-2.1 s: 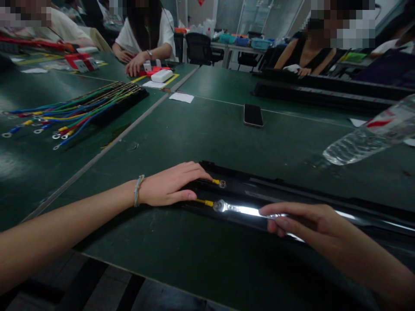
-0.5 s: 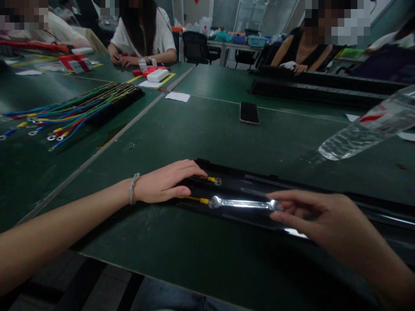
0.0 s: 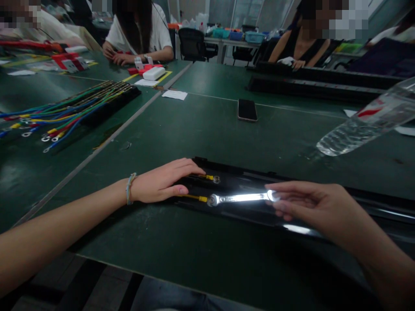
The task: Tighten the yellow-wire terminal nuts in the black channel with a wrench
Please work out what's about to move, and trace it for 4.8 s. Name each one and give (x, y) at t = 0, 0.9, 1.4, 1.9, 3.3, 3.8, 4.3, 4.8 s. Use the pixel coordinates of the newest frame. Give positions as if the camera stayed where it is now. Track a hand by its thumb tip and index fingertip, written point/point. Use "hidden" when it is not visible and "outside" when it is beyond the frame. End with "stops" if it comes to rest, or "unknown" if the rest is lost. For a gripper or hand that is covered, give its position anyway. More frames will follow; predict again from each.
silver open-end wrench: (244, 198) (246, 210) (243, 197) (244, 206) (246, 207) (246, 214) (245, 199) (242, 204)
right hand: (273, 205)/(263, 189) (274, 231)/(267, 215) (272, 203)/(265, 190) (271, 223)/(267, 209) (276, 220)/(266, 206) (275, 238)/(266, 220) (274, 203)/(265, 189) (274, 216)/(268, 205)

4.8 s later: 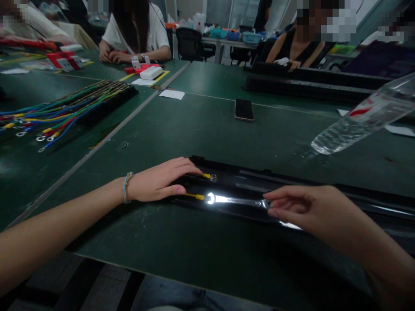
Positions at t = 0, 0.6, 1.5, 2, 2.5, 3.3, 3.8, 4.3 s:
silver open-end wrench: (239, 201) (240, 203) (240, 199) (242, 211) (241, 201) (241, 200) (241, 212) (241, 206)
right hand: (269, 213)/(263, 202) (270, 214)/(263, 204) (271, 208)/(267, 197) (268, 237)/(273, 226) (270, 212)/(270, 203) (268, 211)/(268, 200) (266, 242)/(274, 226) (265, 223)/(271, 210)

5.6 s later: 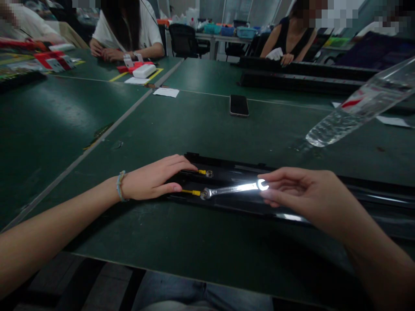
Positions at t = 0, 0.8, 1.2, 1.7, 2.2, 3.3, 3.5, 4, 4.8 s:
silver open-end wrench: (235, 188) (237, 203) (236, 194) (235, 188) (235, 205) (234, 185) (234, 187) (237, 203) (235, 189)
left hand: (186, 189)/(198, 172) (176, 202)/(198, 174) (179, 208)/(195, 177) stops
right hand: (261, 193)/(258, 182) (262, 226)/(266, 212) (263, 203)/(263, 192) (260, 190)/(258, 179) (257, 233)/(266, 217) (258, 184)/(252, 172) (261, 188)/(254, 176) (264, 223)/(261, 208) (263, 192)/(257, 181)

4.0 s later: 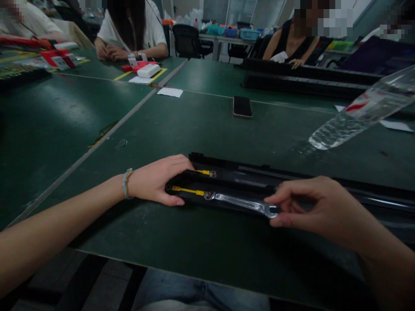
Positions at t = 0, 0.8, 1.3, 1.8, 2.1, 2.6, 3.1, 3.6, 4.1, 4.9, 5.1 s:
silver open-end wrench: (242, 203) (240, 190) (240, 193) (242, 201) (241, 197) (240, 189) (241, 198) (240, 198) (239, 187) (240, 195) (240, 199)
right hand: (269, 224)/(266, 209) (268, 193)/(262, 182) (268, 202)/(264, 190) (268, 220)/(269, 208) (267, 212)/(265, 196) (263, 193)/(262, 182) (267, 214)/(267, 202) (266, 213)/(266, 201) (263, 189)/(259, 176) (267, 204)/(261, 189) (267, 218)/(264, 202)

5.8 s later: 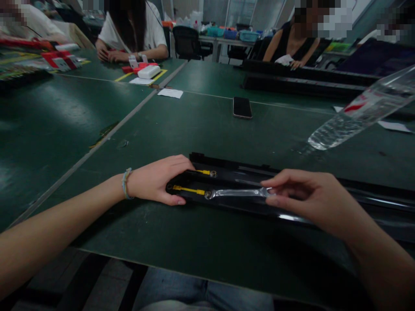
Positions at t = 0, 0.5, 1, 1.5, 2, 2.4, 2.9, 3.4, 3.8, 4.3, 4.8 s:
right hand: (265, 202)/(261, 189) (263, 189)/(259, 179) (263, 191)/(259, 180) (263, 193)/(260, 184) (262, 194)/(260, 184) (261, 194)/(258, 184) stops

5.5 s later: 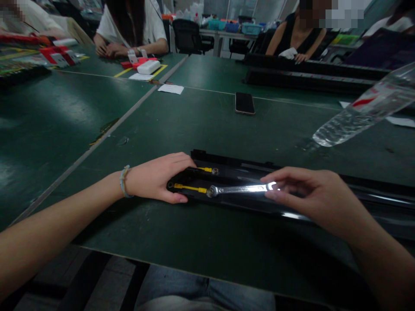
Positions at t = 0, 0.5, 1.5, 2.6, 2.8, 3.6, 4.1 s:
right hand: (265, 195)/(262, 186) (265, 196)/(262, 187) (264, 203)/(265, 195) (264, 203)/(265, 195) (264, 203)/(264, 195) (263, 203)/(263, 194) (263, 201)/(261, 192)

